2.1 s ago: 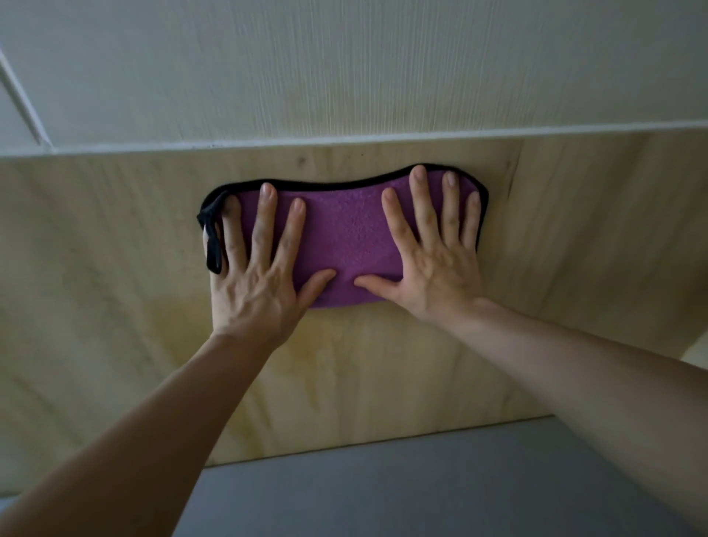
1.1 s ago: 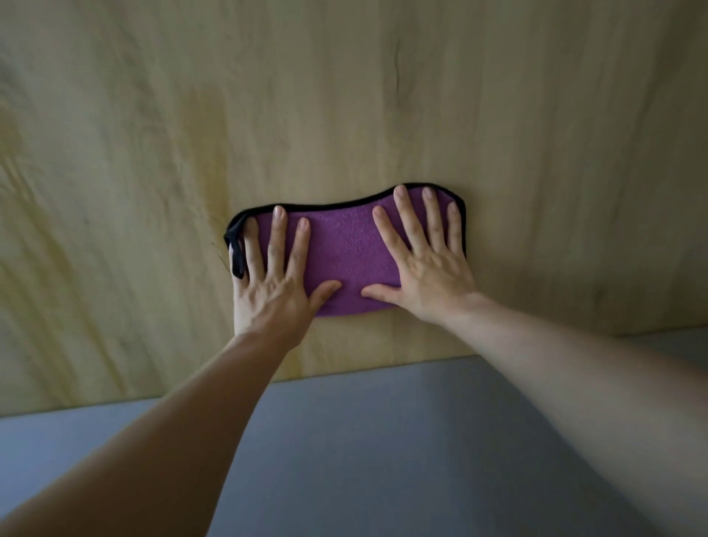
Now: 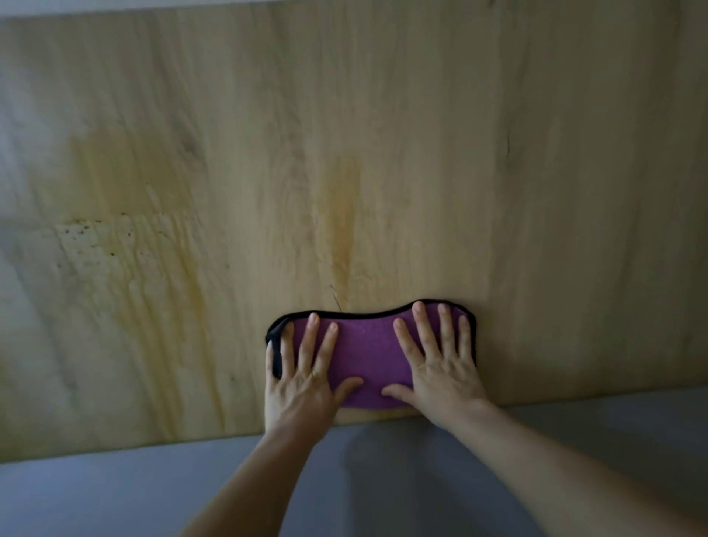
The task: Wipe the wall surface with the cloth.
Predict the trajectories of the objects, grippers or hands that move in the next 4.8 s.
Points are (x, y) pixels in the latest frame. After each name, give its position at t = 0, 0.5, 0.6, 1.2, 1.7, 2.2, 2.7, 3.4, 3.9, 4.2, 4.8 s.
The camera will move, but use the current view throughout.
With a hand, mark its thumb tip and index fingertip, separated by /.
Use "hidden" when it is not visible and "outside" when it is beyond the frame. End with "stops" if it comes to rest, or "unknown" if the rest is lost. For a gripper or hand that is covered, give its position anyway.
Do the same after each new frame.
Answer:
purple cloth with black trim: (372, 359) (306, 278) (295, 251) (256, 147) (228, 121) (217, 107) (216, 107) (217, 108) (222, 108) (220, 108) (155, 139)
left hand: (357, 378)/(326, 326) (293, 300)/(254, 237) (283, 273)/(240, 207) (244, 171)/(201, 91) (221, 149)/(173, 64) (208, 139)/(157, 51) (207, 137)/(156, 50) (208, 137)/(158, 51) (211, 139)/(159, 50) (208, 142)/(155, 54) (144, 170)/(91, 90)
right hand: (383, 397)/(400, 313) (319, 309)/(334, 227) (309, 283)/(327, 195) (267, 190)/(294, 88) (241, 167)/(260, 43) (225, 155)/(238, 22) (223, 152)/(240, 21) (222, 153)/(241, 23) (225, 151)/(243, 23) (221, 151)/(242, 23) (163, 182)/(170, 55)

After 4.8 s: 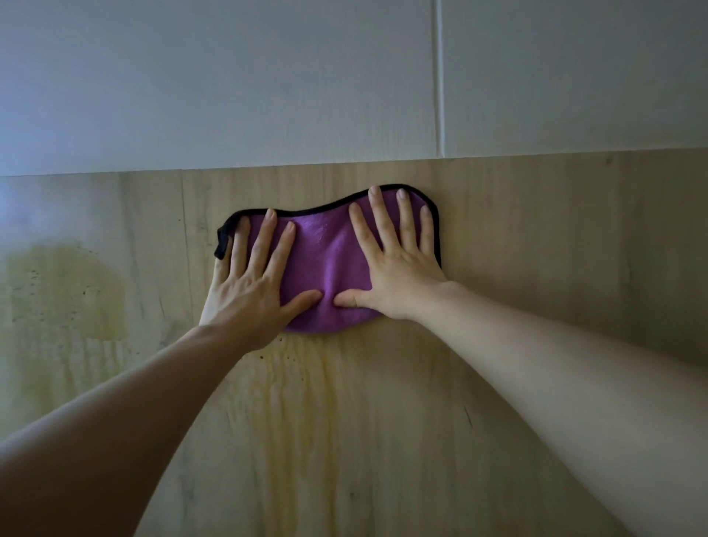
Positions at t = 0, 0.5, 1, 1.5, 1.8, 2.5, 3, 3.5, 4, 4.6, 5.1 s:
purple cloth with black trim: (331, 265) (302, 279) (276, 310) (263, 387) (260, 439) (258, 500) (256, 503) (251, 498) (193, 406) (174, 291) (141, 258)
left hand: (320, 291)/(285, 225) (293, 306)/(266, 240) (266, 336)/(241, 276) (249, 415)/(220, 351) (245, 463)/(216, 396) (237, 525)/(220, 454) (238, 526)/(224, 455) (228, 522)/(211, 450) (177, 420)/(140, 357) (158, 305)/(123, 239) (121, 272)/(91, 202)
right hand: (331, 299)/(357, 202) (299, 314)/(322, 218) (271, 345)/(296, 250) (265, 421)/(293, 331) (264, 478)/(295, 388) outside/(304, 445) outside/(305, 451) (254, 528)/(286, 443) (190, 443)/(226, 349) (173, 331)/(204, 239) (141, 300)/(175, 207)

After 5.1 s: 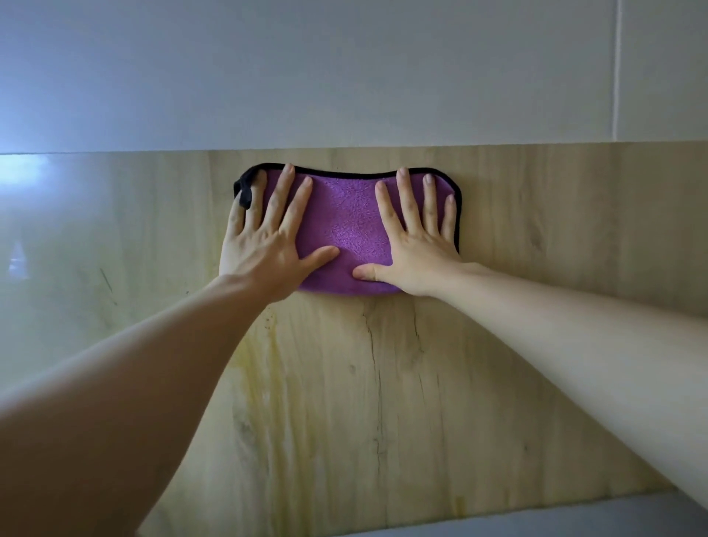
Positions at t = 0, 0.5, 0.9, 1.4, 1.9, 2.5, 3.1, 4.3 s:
purple cloth with black trim: (348, 231) (297, 222) (284, 232) (272, 303) (269, 383) (264, 475) (250, 385) (257, 217)
left hand: (335, 245)/(302, 176) (286, 242)/(251, 173) (271, 254)/(235, 188) (257, 327)/(220, 262) (253, 404)/(215, 340) (249, 491)/(220, 427) (230, 404)/(194, 339) (205, 209)/(201, 179)
right hand: (347, 273)/(379, 182) (297, 259)/(330, 170) (287, 265)/(315, 182) (277, 335)/(301, 254) (272, 415)/(296, 334) (274, 503)/(293, 422) (254, 426)/(280, 336) (297, 206)/(292, 165)

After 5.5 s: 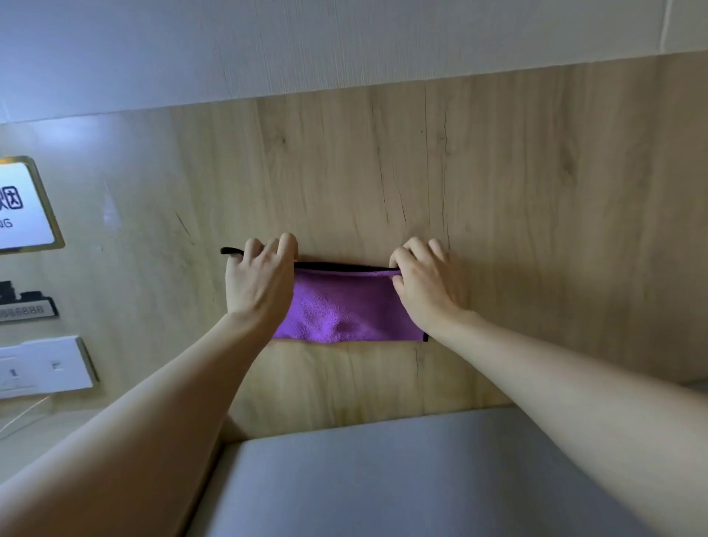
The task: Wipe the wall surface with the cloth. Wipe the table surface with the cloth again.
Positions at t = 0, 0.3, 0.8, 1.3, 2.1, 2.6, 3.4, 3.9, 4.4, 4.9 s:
purple cloth with black trim: (341, 301) (363, 369) (404, 506) outside outside outside outside outside outside outside
left hand: (272, 266)/(284, 254) (308, 335)/(308, 326) (339, 497)/(331, 484) outside (526, 535)/outside outside outside outside/(261, 531) outside/(291, 523) outside/(294, 532)
right hand: (402, 272)/(398, 269) (422, 327)/(419, 323) (475, 483)/(475, 478) outside (480, 449)/(479, 456) (391, 442)/(384, 448) outside/(323, 511) outside/(311, 500) outside/(380, 479) outside

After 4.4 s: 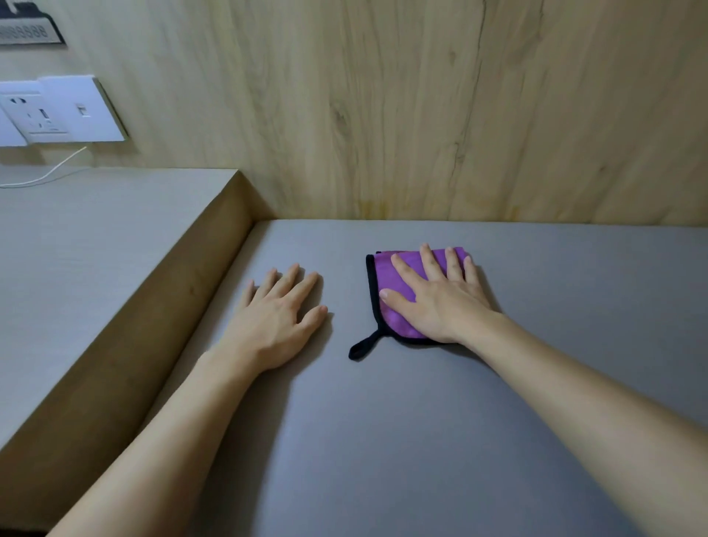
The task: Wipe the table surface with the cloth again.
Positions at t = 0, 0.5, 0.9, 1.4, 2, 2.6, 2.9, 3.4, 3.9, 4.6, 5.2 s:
purple cloth with black trim: (423, 296) (405, 352) (399, 423) (472, 369) (451, 312) (508, 346) (508, 346) (503, 341) (449, 275) (478, 323) (618, 357)
left hand: (322, 303)/(315, 269) (319, 306)/(317, 275) (342, 348)/(335, 299) (378, 323)/(363, 284) (380, 295)/(361, 259) (385, 302)/(361, 268) (392, 308)/(368, 273) (389, 316)/(366, 280) (389, 315)/(366, 281) (412, 323)/(394, 292) (513, 338)/(481, 297)
right hand: (382, 290)/(396, 253) (353, 344)/(374, 289) (346, 440)/(357, 349) (431, 367)/(438, 301) (410, 314)/(414, 267) (464, 346)/(475, 301) (465, 353)/(476, 303) (457, 352)/(466, 301) (413, 285)/(426, 249) (444, 340)/(446, 291) (583, 380)/(568, 317)

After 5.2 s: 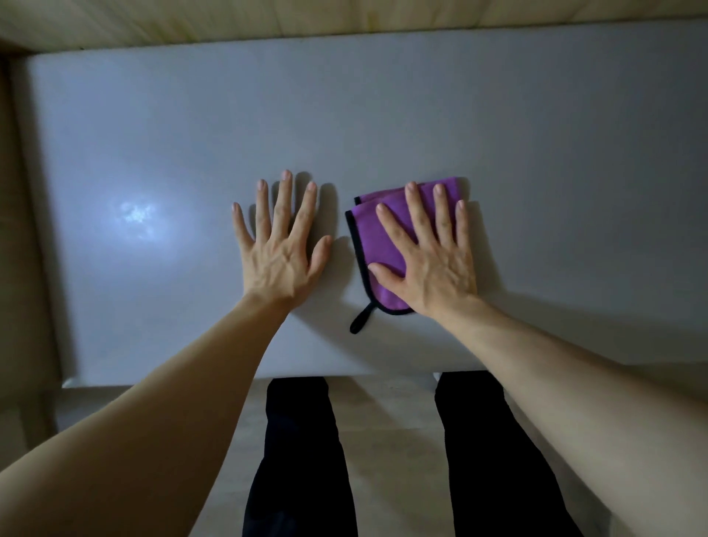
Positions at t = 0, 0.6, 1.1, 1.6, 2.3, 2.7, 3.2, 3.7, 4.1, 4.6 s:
purple cloth with black trim: (408, 244) (506, 141) (437, 132) (454, 227) (556, 225) (537, 136) (519, 165) (523, 224) (577, 266) (664, 285)
left hand: (326, 236)/(307, 188) (406, 138)/(392, 76) (367, 155)/(351, 100) (399, 233)/(383, 183) (499, 223)/(488, 168) (487, 147)/(470, 89) (465, 196)/(449, 141) (481, 235)/(465, 184) (534, 274)/(514, 226) (610, 280)/(600, 229)
right hand: (375, 263)/(386, 203) (464, 150)/(493, 86) (396, 145)/(420, 79) (418, 242)/(437, 182) (516, 237)/(543, 177) (498, 152)/(524, 85) (482, 181)/(503, 117) (488, 243)/(506, 182) (544, 284)/(562, 225) (626, 302)/(649, 243)

